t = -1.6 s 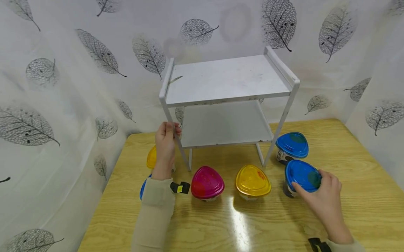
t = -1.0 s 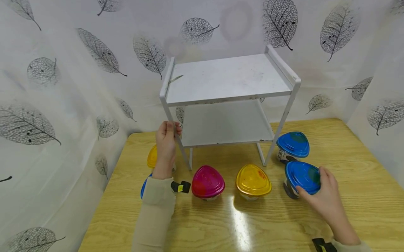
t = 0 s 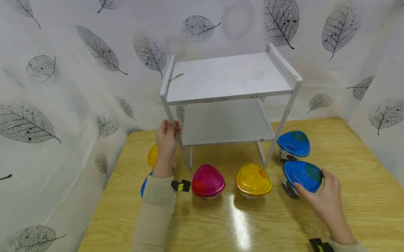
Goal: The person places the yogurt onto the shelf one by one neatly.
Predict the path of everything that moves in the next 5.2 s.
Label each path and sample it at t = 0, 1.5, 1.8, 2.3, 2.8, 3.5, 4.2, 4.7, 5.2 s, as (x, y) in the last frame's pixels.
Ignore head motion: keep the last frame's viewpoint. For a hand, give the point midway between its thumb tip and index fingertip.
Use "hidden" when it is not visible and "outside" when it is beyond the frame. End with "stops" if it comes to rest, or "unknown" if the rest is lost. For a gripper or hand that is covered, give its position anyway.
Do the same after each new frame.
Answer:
right hand: (310, 177) (308, 176) (306, 175) (312, 175) (307, 175) (307, 171) (310, 172) (307, 178) (301, 179)

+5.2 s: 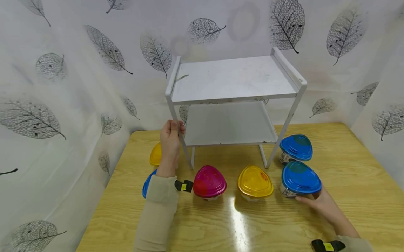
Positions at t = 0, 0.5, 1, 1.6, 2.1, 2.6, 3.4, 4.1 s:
right hand: (303, 183) (300, 183) (300, 183) (301, 182) (301, 181) (301, 179) (300, 177) (298, 175)

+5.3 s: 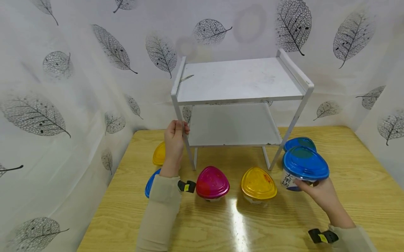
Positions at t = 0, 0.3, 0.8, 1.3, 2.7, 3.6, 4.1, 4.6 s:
blue-lidded yogurt cup: (304, 169) (304, 168) (305, 167) (305, 166) (304, 162) (309, 153) (313, 144) (315, 134)
right hand: (299, 170) (300, 169) (301, 169) (300, 168) (299, 164) (303, 156) (307, 147) (310, 137)

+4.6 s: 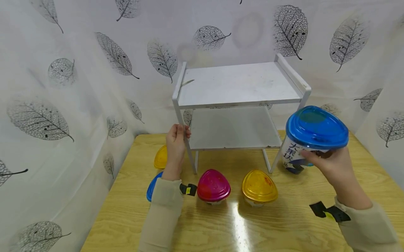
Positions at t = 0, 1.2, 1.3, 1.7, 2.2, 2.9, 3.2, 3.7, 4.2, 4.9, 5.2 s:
blue-lidded yogurt cup: (313, 136) (305, 91) (301, 86) (281, 68) (264, 66) (262, 67) (262, 67) (256, 67) (244, 68) (225, 69) hidden
right hand: (309, 138) (300, 95) (297, 89) (279, 67) (263, 61) (270, 68) (277, 70) (269, 71) (257, 72) (239, 73) unknown

